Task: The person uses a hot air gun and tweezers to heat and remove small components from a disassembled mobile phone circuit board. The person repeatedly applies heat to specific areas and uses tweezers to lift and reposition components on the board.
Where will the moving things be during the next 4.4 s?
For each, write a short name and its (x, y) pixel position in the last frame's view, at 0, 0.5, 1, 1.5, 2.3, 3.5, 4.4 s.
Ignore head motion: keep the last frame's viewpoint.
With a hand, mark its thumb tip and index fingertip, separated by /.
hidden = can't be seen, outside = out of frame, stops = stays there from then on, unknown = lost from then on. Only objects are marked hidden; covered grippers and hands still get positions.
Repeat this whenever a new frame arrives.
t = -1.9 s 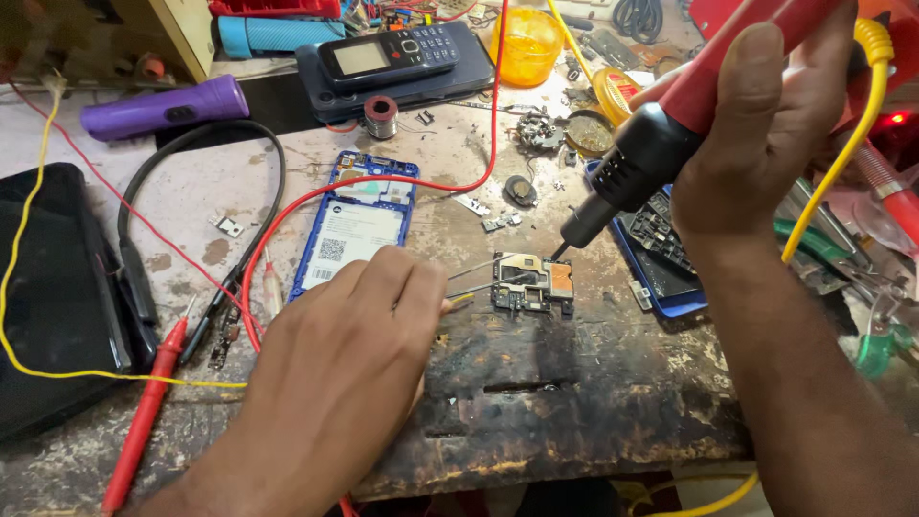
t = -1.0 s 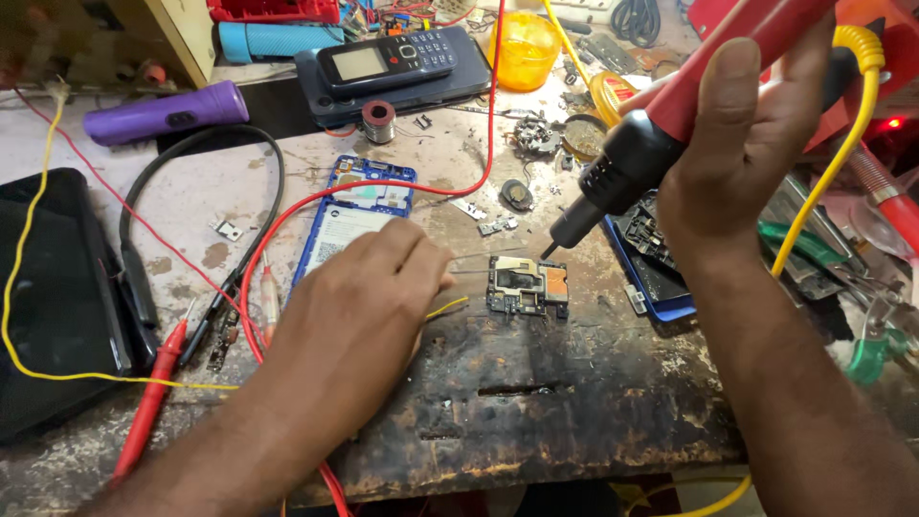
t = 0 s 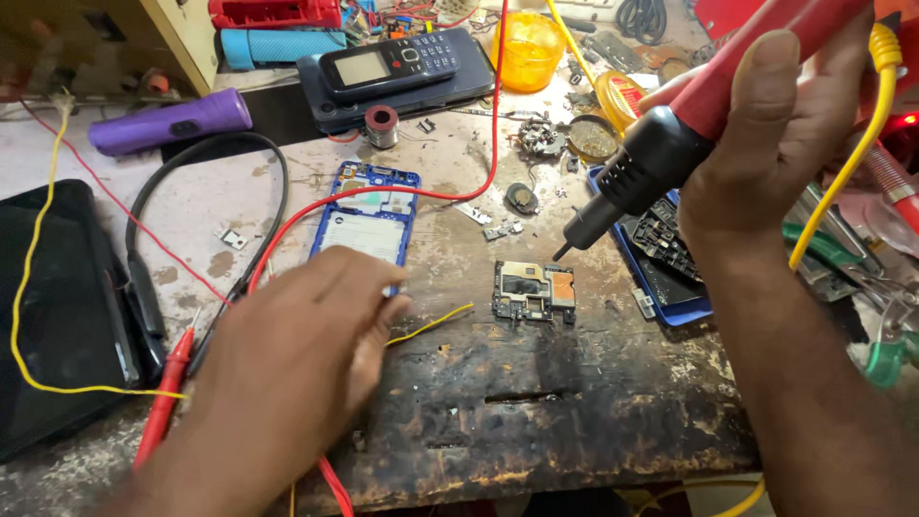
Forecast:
metal tweezers: (393, 289) (482, 292) (479, 282) (481, 284) (483, 287) (487, 296) (484, 270)
left hand: (398, 313)/(391, 288) (410, 343)/(431, 309) (416, 321)/(438, 278) (428, 322)/(448, 274) (436, 324)/(455, 281) (456, 316)/(455, 295) (427, 300)/(451, 258)
right hand: (770, 76)/(814, 1) (768, 75)/(807, 4) (771, 77)/outside (759, 83)/(811, 3) (754, 82)/(807, 4) (780, 75)/outside (778, 67)/(774, 16)

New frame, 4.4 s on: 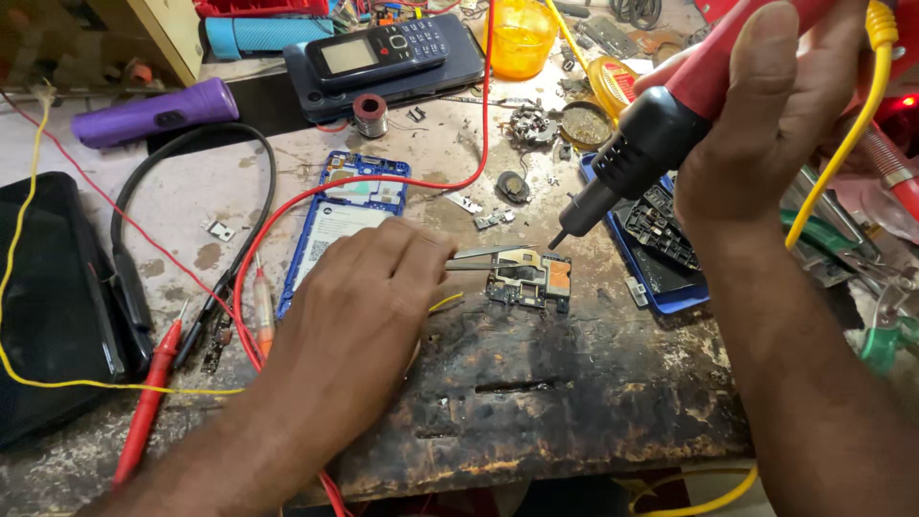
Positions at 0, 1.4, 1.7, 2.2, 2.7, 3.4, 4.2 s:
left hand: (413, 292)/(437, 249) (435, 298)/(456, 259) (438, 298)/(455, 262) (439, 299)/(457, 259) (440, 302)/(458, 263) (443, 302)/(460, 264) (437, 294)/(440, 274)
right hand: (774, 43)/outside (783, 65)/(777, 29) (780, 79)/(801, 10) (777, 68)/outside (770, 76)/outside (766, 78)/outside (778, 60)/outside

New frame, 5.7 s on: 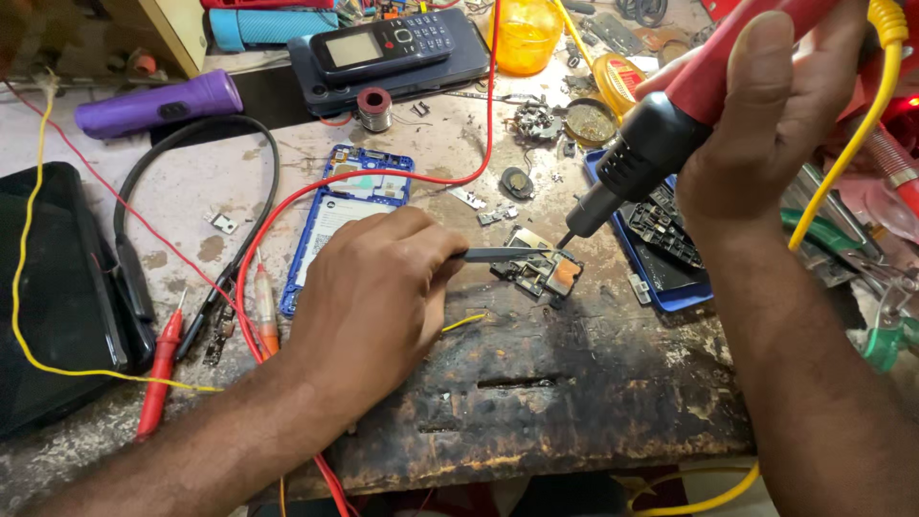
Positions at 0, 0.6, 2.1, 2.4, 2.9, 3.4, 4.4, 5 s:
red and black hot air gun: (682, 112) (682, 111) (695, 105) (696, 105) (701, 103) (687, 108) (702, 102) (701, 106)
right hand: (766, 57)/outside (772, 57)/outside (787, 46)/outside (790, 33)/outside (786, 34)/(783, 3) (775, 35)/(767, 10) (795, 37)/(790, 0) (793, 45)/outside

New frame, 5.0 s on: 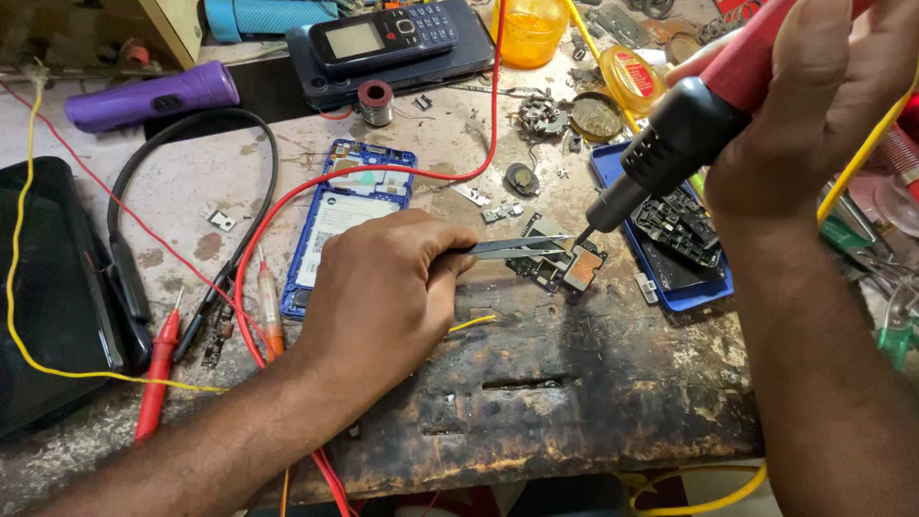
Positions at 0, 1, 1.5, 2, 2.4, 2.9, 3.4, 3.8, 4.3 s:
red and black hot air gun: (714, 101) (717, 92) (720, 90) (713, 90) (722, 90) (713, 89) (707, 89) stops

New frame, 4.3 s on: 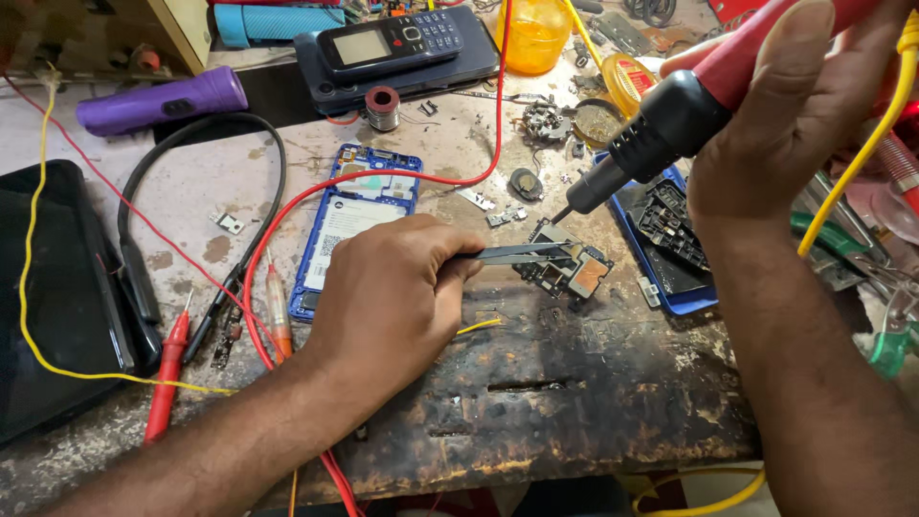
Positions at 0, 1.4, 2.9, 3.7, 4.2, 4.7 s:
red and black hot air gun: (698, 93) (720, 97) (704, 112) (707, 109) (720, 102) (729, 98)
right hand: (800, 49)/outside (811, 36)/(798, 8) (792, 31)/(765, 46) (797, 30)/(771, 39) (810, 33)/(782, 28) (825, 36)/(791, 11)

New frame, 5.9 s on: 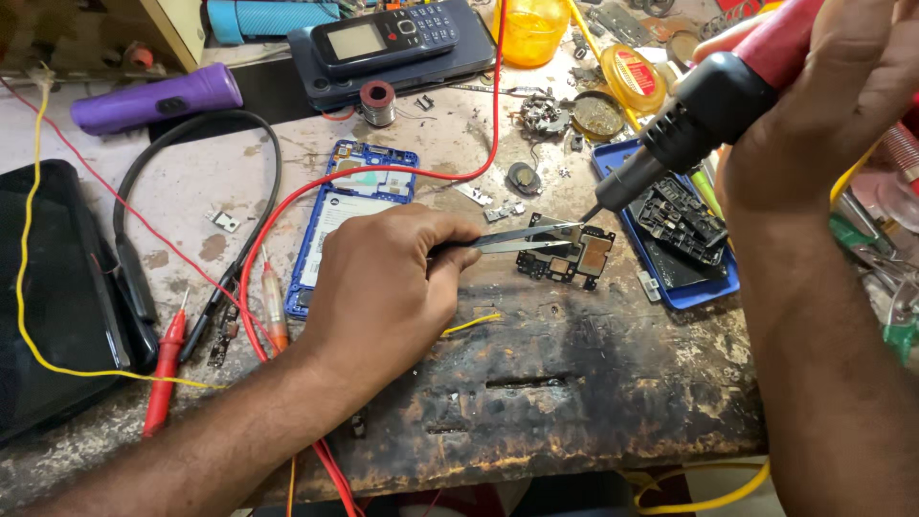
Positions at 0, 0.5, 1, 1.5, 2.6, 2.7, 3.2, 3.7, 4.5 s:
red and black hot air gun: (740, 79) (739, 77) (745, 77) (735, 87) (740, 82) (742, 80) (736, 78) (725, 79) (713, 76)
right hand: (850, 15)/(770, 59) (847, 22)/(776, 39) (847, 31)/(768, 59) (832, 24)/(777, 25) (839, 25)/(770, 46) (842, 27)/(768, 44) (830, 31)/outside (837, 21)/outside (831, 7)/outside

